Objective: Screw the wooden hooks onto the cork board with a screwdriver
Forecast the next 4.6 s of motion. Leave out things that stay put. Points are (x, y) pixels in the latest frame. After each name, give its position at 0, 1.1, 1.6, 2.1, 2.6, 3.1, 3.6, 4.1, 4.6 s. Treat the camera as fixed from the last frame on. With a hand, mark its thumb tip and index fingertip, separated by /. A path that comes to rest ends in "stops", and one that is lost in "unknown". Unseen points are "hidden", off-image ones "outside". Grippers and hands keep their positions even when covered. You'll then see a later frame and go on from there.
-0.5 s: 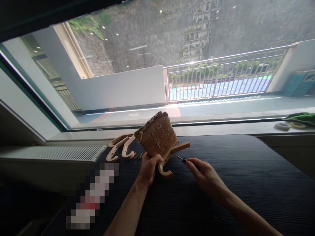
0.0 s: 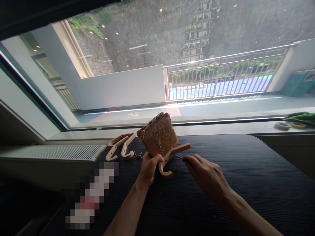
left hand: (163, 159)/(161, 157) (163, 158)/(161, 158) (162, 157)/(160, 155) (161, 157)/(160, 156) (162, 156)/(161, 155) (161, 157)/(161, 156) (159, 154)/(158, 156) (160, 154)/(159, 155) (162, 149)/(163, 146)

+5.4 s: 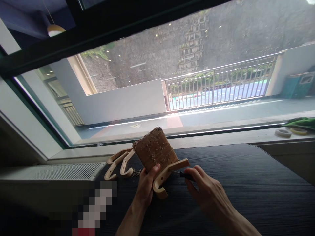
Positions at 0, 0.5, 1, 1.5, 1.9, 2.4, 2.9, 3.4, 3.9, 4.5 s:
left hand: (158, 165)/(160, 161) (159, 165)/(160, 162) (159, 164)/(159, 161) (153, 162)/(156, 159) (151, 162)/(157, 160) (153, 163)/(159, 161) (156, 164)/(159, 162) stops
right hand: (189, 179)/(183, 173) (187, 176)/(185, 178) (188, 180)/(183, 177) (188, 178)/(186, 172) (187, 188)/(183, 179) (187, 185)/(185, 179) (186, 185)/(184, 179) (186, 187)/(181, 182) (185, 182)/(184, 179) (186, 182)/(183, 179)

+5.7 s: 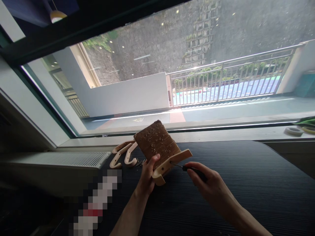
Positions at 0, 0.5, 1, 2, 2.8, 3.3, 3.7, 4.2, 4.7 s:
brown cork board: (157, 144) (157, 145) (160, 145) (161, 145) (160, 145) (160, 145) (161, 145) stops
black-handled screwdriver: (187, 168) (186, 169) (187, 171) (185, 172) (187, 171) (187, 172) (187, 173) (187, 174) (188, 176)
left hand: (158, 154)/(161, 152) (159, 154)/(162, 152) (161, 156)/(163, 153) (163, 157)/(164, 155) (163, 157)/(163, 155) (163, 157)/(163, 154) (165, 157)/(164, 155) stops
right hand: (189, 171)/(185, 167) (189, 174)/(187, 169) (189, 176)/(185, 171) (189, 175)/(184, 172) (190, 174)/(186, 172) (188, 171)/(186, 173) (189, 175)/(187, 174) (187, 173)/(187, 176) (188, 178)/(187, 179)

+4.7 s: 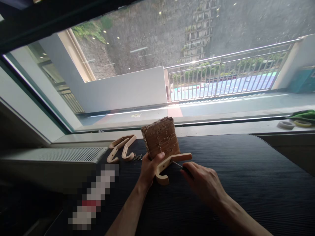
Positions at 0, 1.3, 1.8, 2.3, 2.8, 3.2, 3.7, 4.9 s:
curved wooden hook: (168, 161) (169, 161) (168, 160) (169, 161) (169, 162) (168, 162) (160, 153) (165, 158)
left hand: (163, 153)/(163, 150) (163, 152)/(163, 151) (160, 150)/(162, 148) (164, 153)/(164, 151) (164, 153)/(164, 150) (163, 153)/(163, 150) (151, 146)/(158, 147) (156, 147)/(160, 146)
right hand: (184, 170)/(184, 171) (185, 170)/(179, 165) (186, 168)/(181, 164) (186, 170)/(179, 168) (186, 170)/(180, 168) (182, 167)/(179, 168) (186, 167)/(185, 157) (187, 167)/(181, 162)

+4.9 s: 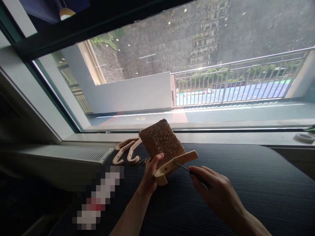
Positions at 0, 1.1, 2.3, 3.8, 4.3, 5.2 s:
brown cork board: (162, 144) (168, 147) (165, 145) (168, 145) (169, 145) (171, 146)
left hand: (163, 153)/(166, 152) (169, 158)/(169, 156) (165, 155)/(167, 154) (169, 158)/(169, 155) (170, 158)/(170, 155) (172, 160)/(171, 157)
right hand: (194, 175)/(188, 170) (194, 178)/(188, 174) (194, 175)/(190, 172) (189, 178)/(185, 174) (192, 179)/(186, 176) (190, 177)/(187, 177)

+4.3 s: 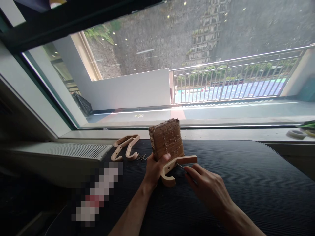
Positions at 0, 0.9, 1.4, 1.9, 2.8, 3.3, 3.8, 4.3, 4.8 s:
brown cork board: (167, 141) (169, 142) (169, 142) (169, 142) (158, 140) (159, 140) (162, 141) (162, 141) (158, 140)
curved wooden hook: (173, 163) (174, 164) (175, 164) (175, 165) (168, 159) (169, 160) (169, 161) (169, 161) (167, 159)
left hand: (169, 154)/(168, 151) (170, 156)/(169, 153) (171, 154)/(171, 153) (171, 155)/(170, 155) (159, 148)/(163, 147) (160, 149)/(164, 147) (163, 151)/(164, 149) (165, 152)/(164, 149) (158, 148)/(163, 146)
right hand: (189, 174)/(184, 171) (188, 171)/(185, 172) (191, 173)/(186, 172) (188, 172)/(186, 170) (192, 172)/(186, 164) (192, 173)/(187, 166) (192, 173)/(185, 167) (192, 173)/(182, 167) (191, 170)/(187, 163)

